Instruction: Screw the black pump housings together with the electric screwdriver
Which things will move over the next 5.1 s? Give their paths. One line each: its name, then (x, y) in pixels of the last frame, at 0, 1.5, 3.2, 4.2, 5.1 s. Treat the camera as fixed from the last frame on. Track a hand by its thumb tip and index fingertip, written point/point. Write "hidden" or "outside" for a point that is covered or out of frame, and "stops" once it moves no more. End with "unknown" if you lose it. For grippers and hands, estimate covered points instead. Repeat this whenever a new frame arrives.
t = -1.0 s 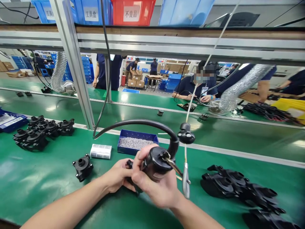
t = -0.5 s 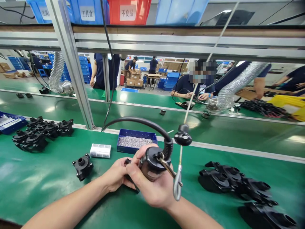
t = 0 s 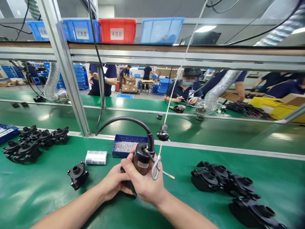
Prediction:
black electric screwdriver: (141, 162) (151, 136) (158, 148) stops
black pump housing: (129, 183) (135, 202) hidden (222, 190) (222, 190)
black pump housing: (78, 175) (78, 175) (78, 177) hidden (140, 190)
left hand: (136, 170)/(138, 167) (147, 215)/(138, 200) (80, 175)/(83, 167) (144, 148)/(142, 144) (137, 166)/(138, 168)
right hand: (123, 161)/(132, 160) (147, 136)/(148, 129) (155, 171)/(153, 171) (140, 171)/(136, 168) (142, 172)/(140, 171)

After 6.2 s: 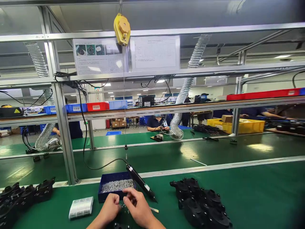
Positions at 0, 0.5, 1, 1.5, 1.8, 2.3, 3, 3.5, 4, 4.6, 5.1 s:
black pump housing: (122, 226) (122, 226) (122, 226) (122, 226) (122, 226) (122, 226) (122, 226) hidden hidden (113, 228) (114, 226)
right hand: (125, 199)/(122, 195) (123, 194)/(124, 195) (130, 183)/(131, 189) (139, 174)/(135, 184) (129, 210)/(128, 207) (129, 211)/(128, 210) (131, 204)/(129, 208) unknown

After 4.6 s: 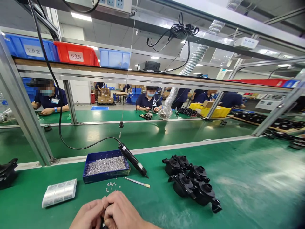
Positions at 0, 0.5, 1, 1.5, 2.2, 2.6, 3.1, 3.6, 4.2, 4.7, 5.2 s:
black electric screwdriver: (132, 160) (132, 160) (132, 160) (132, 160) (132, 160) (132, 160) (132, 159) (121, 169) (110, 187) (112, 188) (115, 182)
black pump housing: (103, 223) (105, 225) (107, 226) (104, 192) (102, 190) (101, 192) (99, 206) (100, 211) (99, 212) (101, 216) (102, 220)
right hand: (105, 221)/(105, 218) (102, 210)/(104, 212) (114, 214)/(111, 211) (113, 190)/(113, 201) (111, 201)/(112, 199) (108, 208)/(107, 202) (123, 156)/(124, 149) (107, 161)/(115, 155) (87, 204)/(94, 185) (90, 194)/(94, 186) (97, 179)/(103, 172)

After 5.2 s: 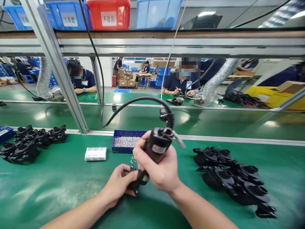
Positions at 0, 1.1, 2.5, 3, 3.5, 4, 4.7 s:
black electric screwdriver: (152, 156) (148, 155) (144, 158) (132, 160) (149, 133) (157, 137) (157, 137)
black pump housing: (133, 181) (138, 188) hidden hidden hidden (143, 191) (143, 191)
left hand: (141, 170)/(135, 173) (147, 182)/(137, 179) unknown
right hand: (134, 149)/(140, 144) (127, 152)/(133, 149) (123, 161)/(128, 156) (114, 165)/(125, 158) (141, 134)/(143, 129) (146, 163)/(144, 163) (147, 163)/(145, 164)

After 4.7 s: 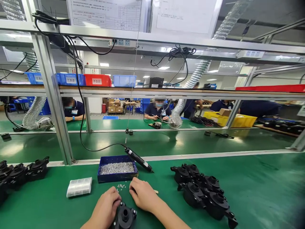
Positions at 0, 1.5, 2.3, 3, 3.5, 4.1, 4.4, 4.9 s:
black pump housing: (125, 218) (125, 218) (125, 218) (122, 221) (119, 216) (118, 215) (119, 213) (118, 212)
left hand: (116, 201)/(121, 205) (125, 185)/(120, 183) (120, 191)/(124, 192) (117, 201)/(120, 205) (117, 206)/(118, 206) (119, 211)/(113, 215) (118, 210)/(113, 215) (120, 208)/(115, 212)
right hand: (132, 190)/(131, 192) (139, 164)/(134, 170) (132, 192)/(131, 192) (126, 205)/(125, 209) (121, 203)/(121, 210) (122, 199)/(121, 204) stops

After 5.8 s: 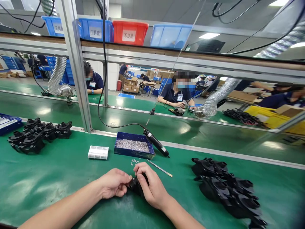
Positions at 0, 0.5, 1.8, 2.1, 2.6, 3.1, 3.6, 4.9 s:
black pump housing: (137, 186) (136, 186) (127, 157) (134, 159) (135, 159) (133, 158) (131, 160) (135, 191)
left hand: (137, 176)/(129, 182) (141, 179)/(130, 183) (121, 151)/(125, 153) (126, 157)/(128, 157) (126, 154)/(130, 155) (125, 154)/(130, 156) (135, 170)/(124, 156) (143, 188)/(137, 182)
right hand: (140, 175)/(138, 178) (140, 174)/(138, 177) (140, 170)/(138, 176) (145, 159)/(141, 168) (148, 161)/(141, 165) (145, 165)/(138, 161) (145, 163)/(138, 170) (149, 133)/(154, 132)

